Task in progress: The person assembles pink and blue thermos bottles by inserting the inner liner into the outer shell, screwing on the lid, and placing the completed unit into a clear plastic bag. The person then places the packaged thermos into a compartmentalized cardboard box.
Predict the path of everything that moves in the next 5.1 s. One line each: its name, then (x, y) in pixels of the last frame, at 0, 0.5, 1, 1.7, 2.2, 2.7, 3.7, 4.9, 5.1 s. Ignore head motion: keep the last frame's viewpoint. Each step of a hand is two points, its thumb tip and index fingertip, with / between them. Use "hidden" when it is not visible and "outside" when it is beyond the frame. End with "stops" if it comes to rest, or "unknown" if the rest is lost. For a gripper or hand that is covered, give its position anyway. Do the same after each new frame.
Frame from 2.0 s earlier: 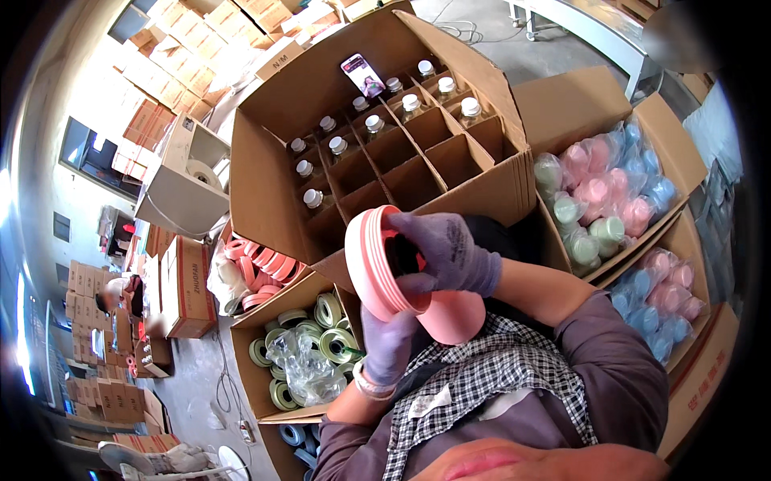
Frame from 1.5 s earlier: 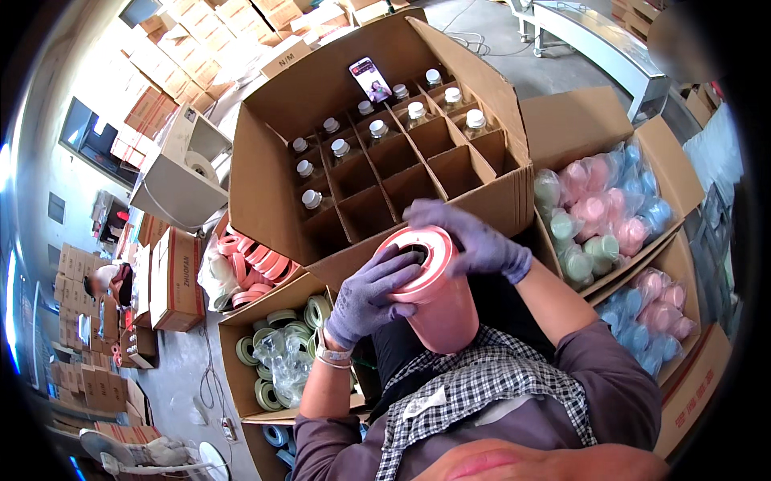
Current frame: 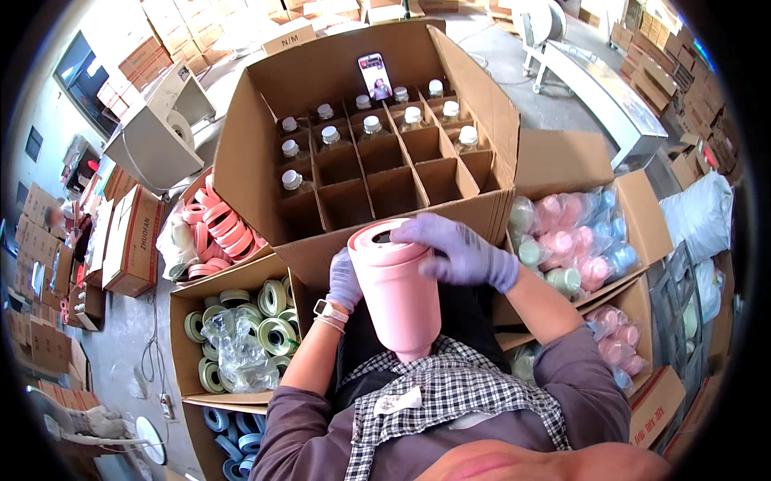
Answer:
pink thermos shell: (401, 298) (423, 314) (458, 310) (421, 362) (429, 350) (403, 353) (378, 315) (408, 311) (408, 311)
pink threaded base with black plug: (388, 242) (428, 268) (476, 270) (448, 358) (444, 332) (473, 335) hidden hidden hidden
clear plastic bag: hidden hidden hidden hidden hidden hidden (640, 316) (328, 160) (363, 184)
left hand: (380, 257)/(381, 245) (394, 314)/(395, 287) (431, 349)/(417, 303) (389, 370)/(412, 315) (391, 355)/(408, 309) (393, 348)/(379, 307) (405, 329)/(388, 328) (353, 187)/(348, 174) (324, 207)/(318, 196)
right hand: (422, 273)/(402, 235) (414, 307)/(391, 285) (444, 283)/(434, 264) (462, 386)/(399, 334) (466, 363)/(396, 304) (455, 387)/(460, 301) (654, 313)/(651, 306) (370, 190)/(376, 159) (429, 155)/(422, 149)

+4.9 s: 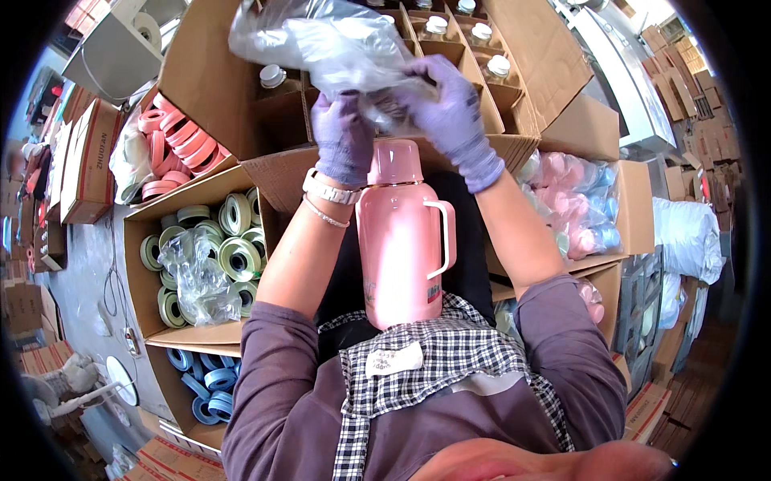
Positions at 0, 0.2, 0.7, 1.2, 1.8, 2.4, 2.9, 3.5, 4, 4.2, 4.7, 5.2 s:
pink thermos shell: (400, 247) (400, 247) (400, 247) (394, 241) (399, 246) (607, 287) (598, 286) stops
clear plastic bag: (331, 54) (370, 90) (374, 134) (391, 199) (407, 231) (610, 294) (600, 287) stops
pink thermos shell: (599, 305) (599, 305) (599, 305) (599, 305) (599, 305) (599, 305) (599, 305) (603, 307) (633, 305) (462, 235) (397, 265) (404, 232)
pink thermos cup lid: hidden hidden hidden hidden hidden hidden (587, 308) (606, 309) (600, 312) (583, 271) (491, 90) (491, 90)
glass thermos liner with white stopper: (496, 72) (496, 72) (496, 72) (496, 72) (496, 72) (496, 72) (496, 72) (496, 72) (496, 72) (496, 72) (496, 72) (512, 40)
left hand: (362, 93)/(358, 76) (315, 112)/(309, 98) (358, 171)/(351, 164) (353, 266)/(342, 265) (371, 345)/(368, 331) (415, 274)/(429, 240) (341, 238)/(341, 196) (224, 169)/(210, 143) (515, 286)/(512, 236) (344, 184)/(359, 169) (407, 276)/(380, 272) (372, 254)/(364, 254)
right hand: (389, 101)/(405, 64) (470, 78)/(464, 68) (465, 187)/(458, 185) (459, 311)/(456, 303) (420, 202)/(430, 182) (596, 319)/(595, 314) (572, 277)/(575, 283) (598, 306)/(613, 307) (590, 315)/(600, 280) (550, 279)/(602, 247) (477, 49)/(490, 34) (495, 12)/(501, 2)

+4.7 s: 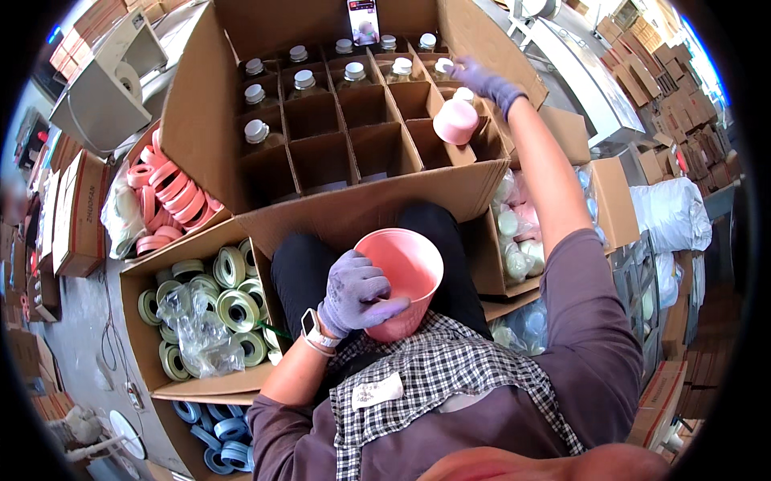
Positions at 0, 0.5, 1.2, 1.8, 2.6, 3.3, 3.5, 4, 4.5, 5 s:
pink thermos shell: (398, 283) (392, 273) (435, 322) (357, 303) (359, 303) (374, 275) (393, 278) (340, 280) (336, 244) (272, 215)
glass thermos liner with white stopper: (464, 96) (471, 72) (422, 263) (436, 311) (397, 298) (422, 250) (449, 257) (394, 319) (401, 214) (325, 158)
left hand: (404, 301)/(380, 301) (371, 285)/(363, 287) (415, 304)/(424, 221) (283, 332)/(288, 290) (358, 289)/(343, 247) unknown
right hand: (441, 83)/(451, 66) (453, 46)/(458, 35) (462, 281)/(425, 221) (440, 344)/(448, 284) (418, 349)/(451, 271) (398, 281)/(409, 207) (426, 285)/(436, 222) (397, 335)/(398, 306) (404, 252)/(405, 189) (449, 125)/(445, 93)

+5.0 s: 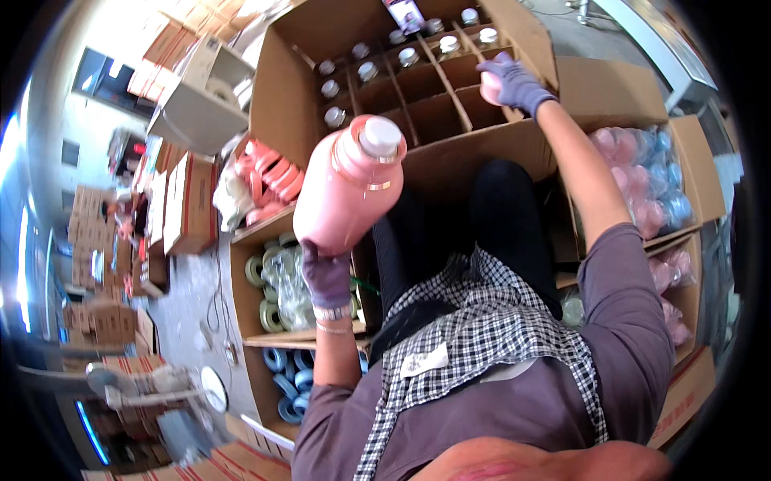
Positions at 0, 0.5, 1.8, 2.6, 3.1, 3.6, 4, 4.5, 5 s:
pink thermos shell: (345, 192) (344, 226) (445, 211) (429, 226) (434, 227) (438, 229) (418, 227) (440, 271) (440, 271)
pink thermos cup lid: (494, 87) (447, 196) (467, 255) (445, 279) hidden hidden hidden (454, 285) (454, 285)
glass thermos liner with white stopper: (378, 139) hidden hidden (445, 186) (454, 193) (458, 195) (434, 199) hidden hidden
pink threaded base with black plug: hidden hidden hidden hidden (323, 160) (332, 188) (302, 193) (300, 205) (384, 191)
left hand: (322, 240)/(320, 224) (300, 265)/(291, 238) (363, 441)/(377, 455) (336, 334)/(337, 343) (345, 161)/(336, 164) (344, 191)/(334, 201) (295, 186)/(281, 187) (318, 263)/(268, 227) (419, 250)/(358, 155)
right hand: (491, 92)/(477, 62) (458, 186)/(439, 181) (461, 157)/(454, 146) (451, 207)/(453, 182) (447, 218)/(458, 190) (448, 220)/(463, 189) (444, 222)/(447, 184) (336, 228)/(309, 186) (398, 206)/(385, 154)

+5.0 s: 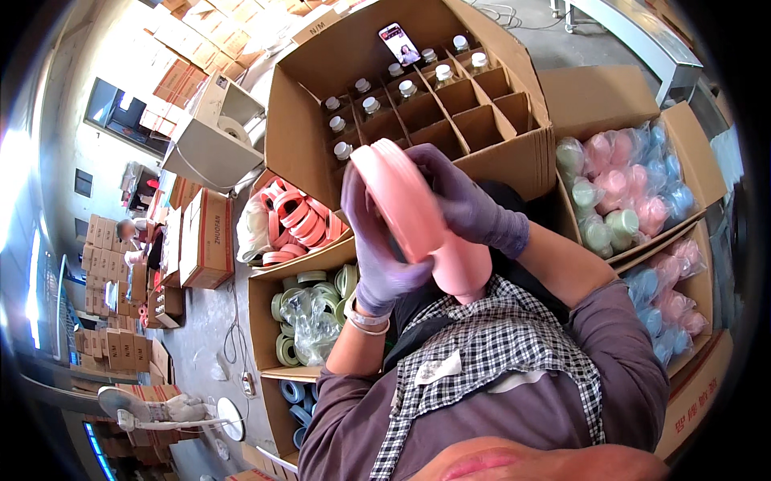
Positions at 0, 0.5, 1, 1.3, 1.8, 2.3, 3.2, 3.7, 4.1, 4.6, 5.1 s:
pink thermos shell: (463, 267) (463, 267) (463, 267) (463, 267) (463, 267) (463, 267) (463, 267) (463, 267) (463, 267) (450, 237) (451, 232)
pink threaded base with black plug: (398, 201) (370, 224) (363, 241) (370, 247) (394, 267) (359, 247) (374, 239) (361, 224) (371, 213) (433, 189) (433, 184)
left hand: (430, 249)/(374, 171) (372, 277)/(369, 210) (363, 298)/(364, 224) (339, 292)/(365, 225) (323, 266)/(377, 243) (334, 289)/(376, 224) (350, 283)/(381, 220) (344, 268)/(360, 215) (349, 261)/(369, 206) (425, 211)/(426, 183) (421, 215)/(425, 192)
right hand: (411, 215)/(398, 168) (392, 241)/(377, 195) (381, 269)/(367, 200) (402, 265)/(362, 245) (428, 287)/(403, 292) (401, 257)/(362, 202) (404, 224)/(402, 196) (386, 228)/(364, 174) (393, 198)/(371, 160) (451, 200)/(427, 173) (445, 193)/(436, 188)

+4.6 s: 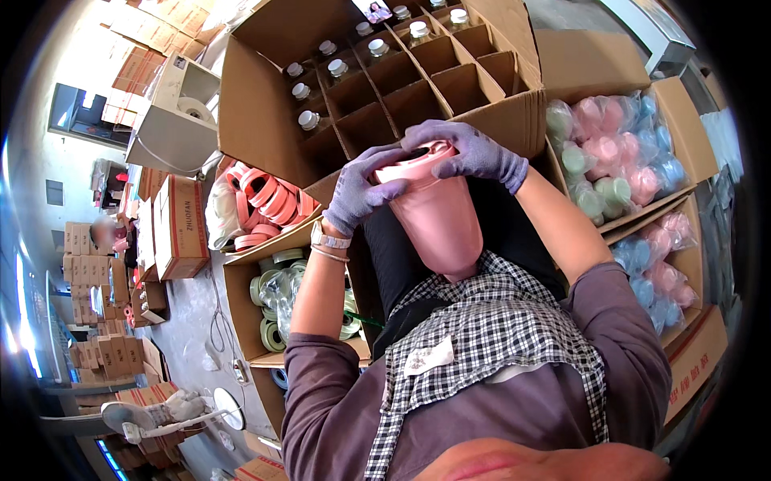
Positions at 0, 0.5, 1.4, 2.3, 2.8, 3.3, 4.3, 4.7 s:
pink thermos shell: (438, 216) (439, 210) (439, 220) (482, 234) (488, 248) (463, 268) (399, 237) (382, 239)
pink thermos cup lid: (460, 273) hidden hidden hidden hidden hidden (338, 169) (352, 168)
pink threaded base with black plug: (416, 160) (416, 155) (413, 167) (487, 181) (502, 205) (493, 260) hidden hidden
left hand: (408, 186)/(407, 153) (404, 191)/(406, 163) (430, 176)/(430, 165) (475, 254)/(453, 210) (467, 269)/(446, 225) (438, 292)/(436, 257) (398, 267)/(385, 261) (398, 260)/(382, 253)
right hand: (439, 174)/(408, 142) (432, 167)/(419, 159) (467, 197)/(441, 176) (483, 217)/(461, 200) (509, 247)/(465, 176) (513, 263)/(514, 236) (696, 268)/(695, 267) (715, 291)/(715, 294)

